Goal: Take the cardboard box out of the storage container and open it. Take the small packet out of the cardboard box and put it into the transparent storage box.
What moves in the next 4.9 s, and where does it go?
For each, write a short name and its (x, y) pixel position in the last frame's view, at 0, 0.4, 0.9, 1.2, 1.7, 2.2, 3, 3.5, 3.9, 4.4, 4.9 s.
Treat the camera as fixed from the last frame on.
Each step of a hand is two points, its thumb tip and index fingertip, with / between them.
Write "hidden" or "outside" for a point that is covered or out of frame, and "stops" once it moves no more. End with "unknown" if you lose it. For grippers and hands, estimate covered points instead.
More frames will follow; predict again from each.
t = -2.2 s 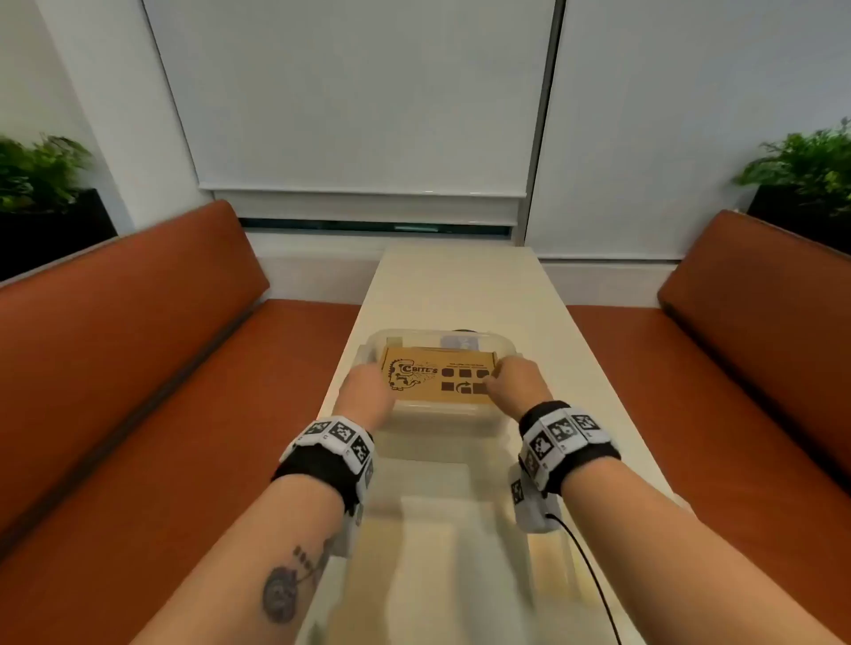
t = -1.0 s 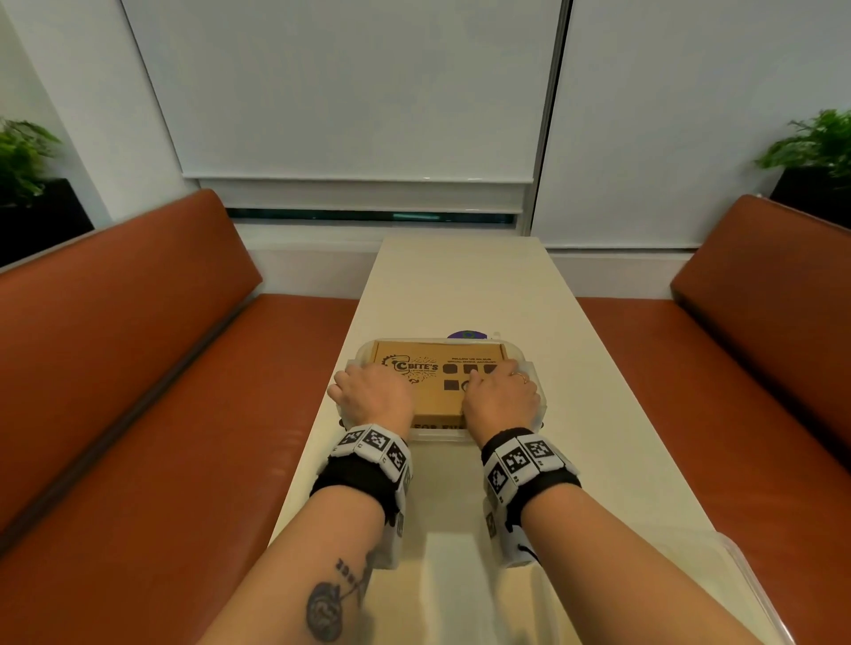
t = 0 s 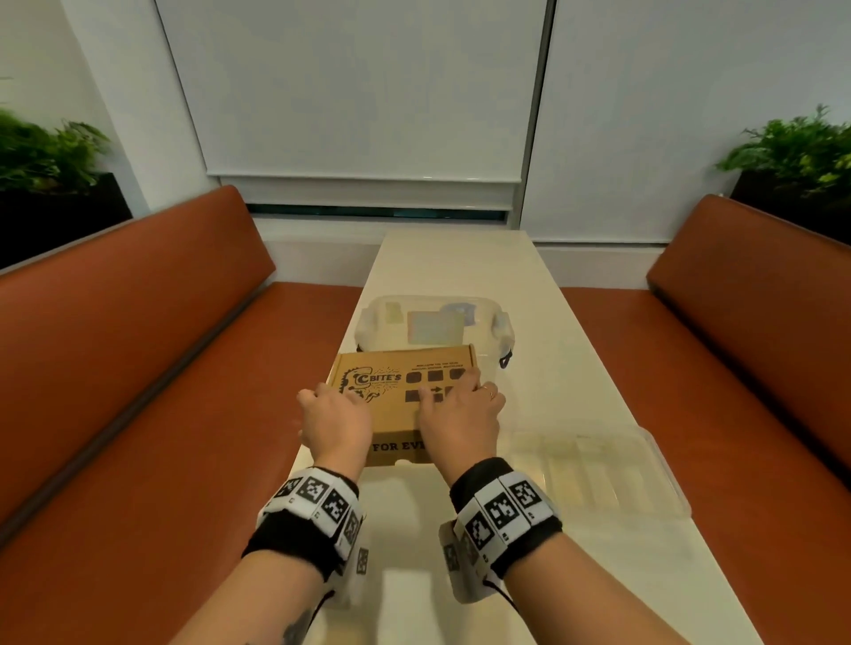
brown cardboard box: (399, 403) (406, 474) (409, 473) (409, 474) (412, 470) (409, 463) (415, 441) (422, 446) (421, 462) (422, 482) (415, 475)
left hand: (346, 388)/(332, 397) (358, 442)/(344, 454) (347, 462)/(340, 453) (340, 456)/(338, 451) (337, 450)/(344, 456) (344, 451)/(354, 451) (362, 385)/(360, 386) (371, 388)/(371, 392) (365, 399)/(359, 408) (350, 407)/(352, 422) (343, 426)/(343, 425)
right hand: (428, 382)/(471, 368) (434, 463)/(471, 459) (444, 465)/(482, 448) (395, 475)/(424, 433) (400, 520)/(387, 468) (404, 431)/(405, 398) (443, 337)/(450, 334) (488, 382)/(493, 390) (488, 395)/(490, 400) (489, 410)/(495, 416) (424, 446)/(428, 440)

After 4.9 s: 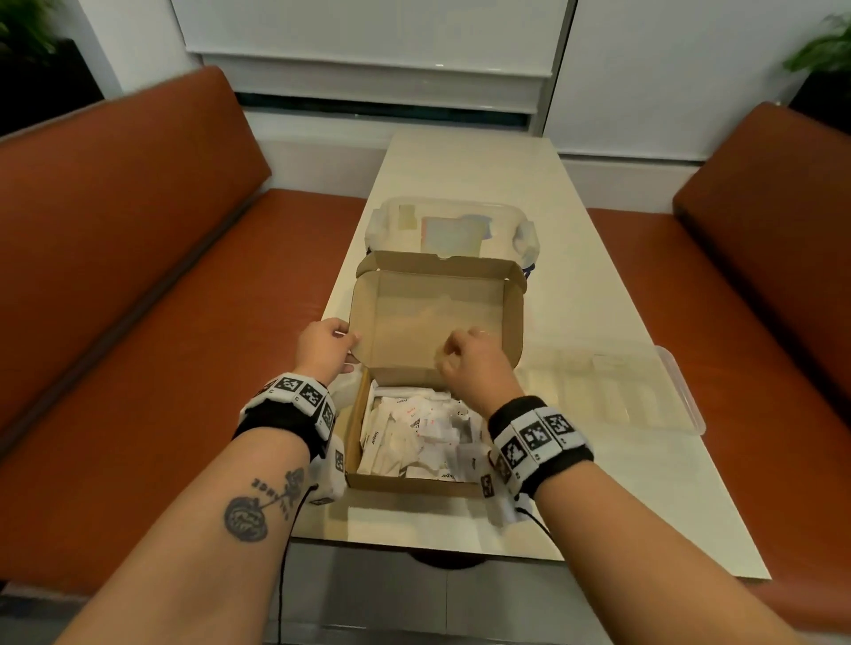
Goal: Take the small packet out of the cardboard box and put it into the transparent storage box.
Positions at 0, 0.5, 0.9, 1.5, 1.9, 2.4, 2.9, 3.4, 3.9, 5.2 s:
bunch of white packets: hidden hidden hidden (406, 383) (429, 334) (423, 345) (419, 347) (420, 347) (436, 354) (571, 347)
left hand: (353, 333)/(353, 332) (338, 334)/(336, 329) (340, 328)/(340, 323) (355, 309)/(336, 298) (402, 300)/(375, 307) (431, 334)/(428, 327) (413, 332)/(408, 330) (416, 338)/(412, 339) (440, 347)/(432, 338) (583, 343)/(569, 331)
right hand: (440, 354)/(444, 349) (398, 463)/(405, 402) (396, 446)/(402, 400) (412, 392)/(411, 379) (428, 334)/(429, 319) (424, 358)/(422, 335) (452, 362)/(449, 348) (459, 352)/(459, 348) (460, 366)/(461, 355) (645, 364)/(652, 356)

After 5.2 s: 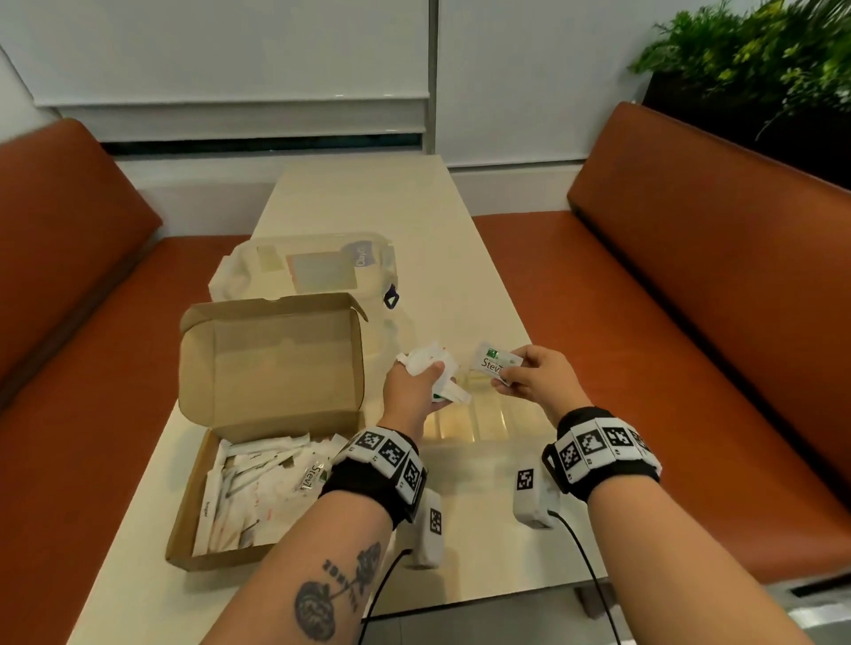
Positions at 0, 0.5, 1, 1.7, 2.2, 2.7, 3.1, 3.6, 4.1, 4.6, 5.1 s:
bunch of white packets: (432, 371) (434, 384) (434, 386) (431, 382) (422, 381) stops
white and green Stevia packet: (495, 362) (520, 377) hidden hidden hidden hidden hidden hidden hidden hidden hidden
small white packet with red print: hidden hidden hidden hidden (435, 363) (477, 377) (478, 380) (478, 382) (478, 388) hidden hidden
left hand: (439, 366)/(431, 355) (440, 379)/(431, 371) (441, 382)/(433, 373) (431, 366)/(433, 366) (432, 372)/(422, 363) (422, 368)/(413, 362) (423, 370)/(416, 364) (425, 371)/(417, 365) (426, 371)/(420, 367) (430, 372)/(423, 363) (432, 370)/(426, 362)
right hand: (501, 376)/(505, 368) (531, 384)/(533, 371) (527, 380)/(519, 382) (451, 368)/(455, 366) (439, 359)/(446, 352) (493, 360)/(489, 364) (497, 364)/(494, 361) (494, 364)/(488, 369) (490, 367)/(485, 369) (426, 356)/(429, 365) (446, 368)/(451, 356)

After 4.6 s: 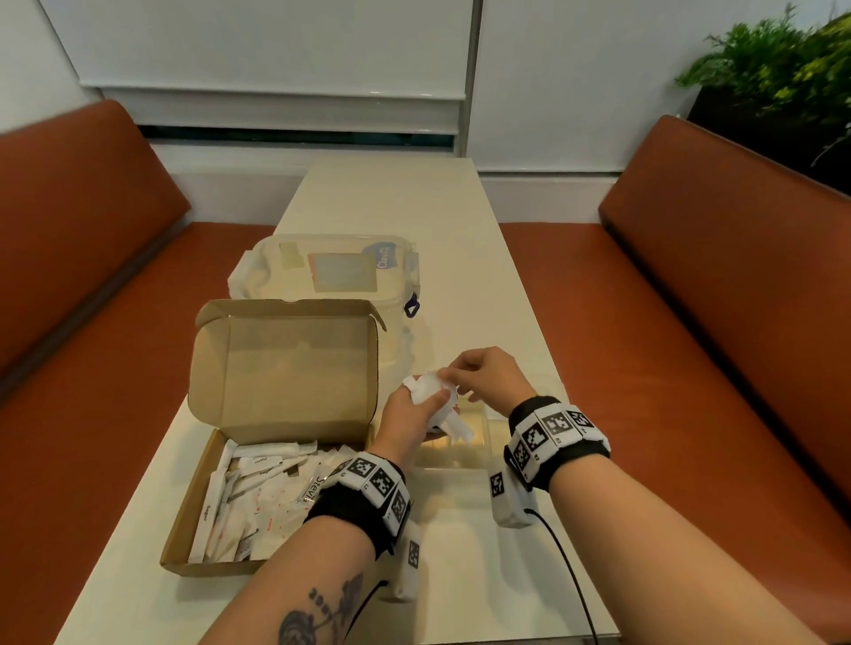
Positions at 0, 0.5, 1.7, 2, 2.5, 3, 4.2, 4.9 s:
bunch of white packets: (435, 400) (436, 397) (435, 402) (436, 402) (416, 397) (417, 399) (417, 405) (391, 386)
small white packet with red print: hidden (464, 381) (495, 406) (500, 412) stops
thin white stick packet: hidden hidden hidden hidden (456, 397) (465, 414) (449, 399) (415, 415)
left hand: (447, 389)/(441, 379) (450, 388)/(444, 378) (454, 392)/(445, 382) (454, 393)/(446, 384) (429, 383)/(429, 381) (427, 388)/(426, 380) (434, 395)/(438, 390) (404, 374)/(405, 367)
right hand: (445, 373)/(447, 382) (464, 387)/(470, 374) (514, 395)/(512, 392) (517, 388)/(511, 388) (443, 411)/(448, 400) (445, 399)/(451, 408) (439, 378)/(448, 367) (427, 424)/(422, 436)

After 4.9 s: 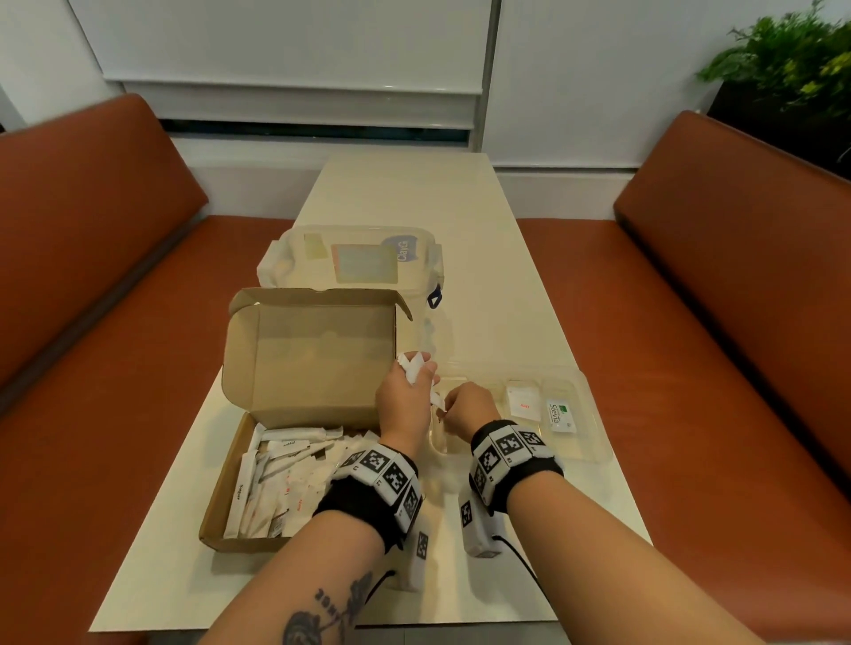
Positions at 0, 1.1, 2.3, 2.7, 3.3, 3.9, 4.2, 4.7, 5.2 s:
bunch of white packets: (416, 374) (430, 383) (446, 396) (434, 397) (422, 390) (424, 394) (435, 397) (445, 400) (451, 400)
thin white stick packet: (439, 403) hidden hidden hidden hidden hidden (443, 440) hidden hidden
thin white stick packet: hidden (461, 382) (478, 355) (455, 400) (452, 414) (448, 427) (458, 436) hidden hidden
small white packet with red print: hidden hidden hidden hidden hidden hidden (438, 390) (466, 382) (518, 385)
left hand: (430, 362)/(431, 356) (440, 362)/(438, 363) (464, 383)/(460, 377) (445, 385)/(447, 382) (427, 377)/(430, 373) (428, 377)/(432, 376) (424, 369)/(438, 371) (454, 382)/(452, 378) (458, 381)/(460, 376)
right hand: (450, 413)/(446, 423) (472, 379)/(471, 373) (476, 352)/(488, 347) (464, 385)/(459, 386) (455, 399)/(451, 405) (459, 425)/(455, 413) (441, 384)/(444, 383) (483, 379)/(483, 377) (524, 383)/(525, 388)

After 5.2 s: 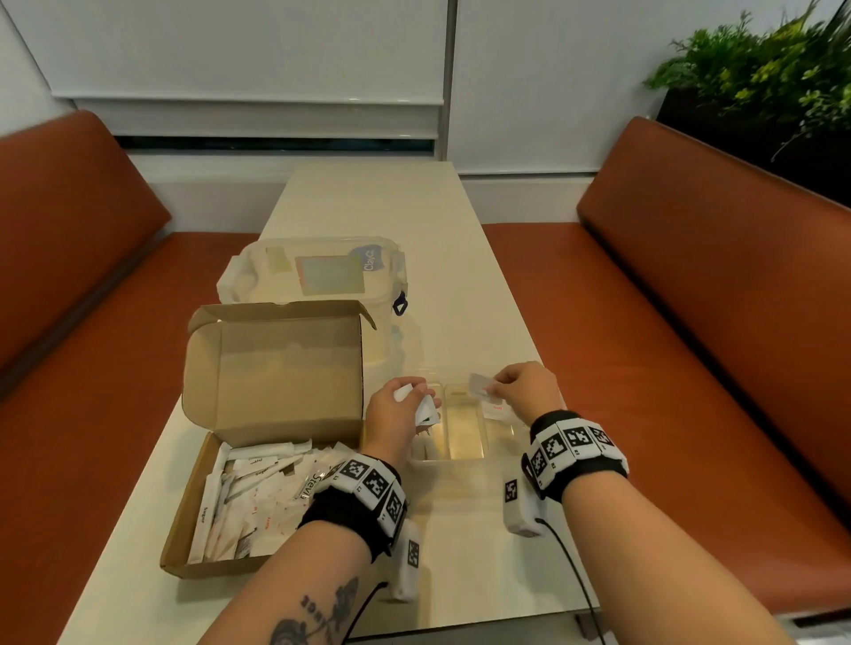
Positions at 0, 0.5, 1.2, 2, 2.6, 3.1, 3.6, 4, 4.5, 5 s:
small white packet with red print: (483, 387) (491, 406) (489, 408) hidden hidden hidden hidden hidden hidden hidden
small white packet with red print: hidden hidden hidden (439, 389) (491, 405) (491, 413) stops
white and green Stevia packet: hidden hidden hidden (427, 417) (423, 414) (424, 415) (436, 412) (457, 409) (534, 388) (527, 412)
left hand: (424, 386)/(426, 381) (419, 394)/(424, 390) (422, 390)/(425, 390) (422, 418)/(433, 390) (419, 417)/(430, 389) (421, 418)/(432, 391) (429, 395)/(435, 391) (447, 404)/(448, 398) (435, 404)/(447, 393) (434, 407)/(449, 394)
right hand: (490, 385)/(491, 389) (508, 404)/(502, 406) (495, 385)/(497, 385) (440, 395)/(447, 397) (506, 402)/(505, 413) (507, 395)/(497, 397) (448, 408)/(447, 400) (453, 382)/(455, 371) (546, 387)/(541, 382) (543, 435)/(541, 421)

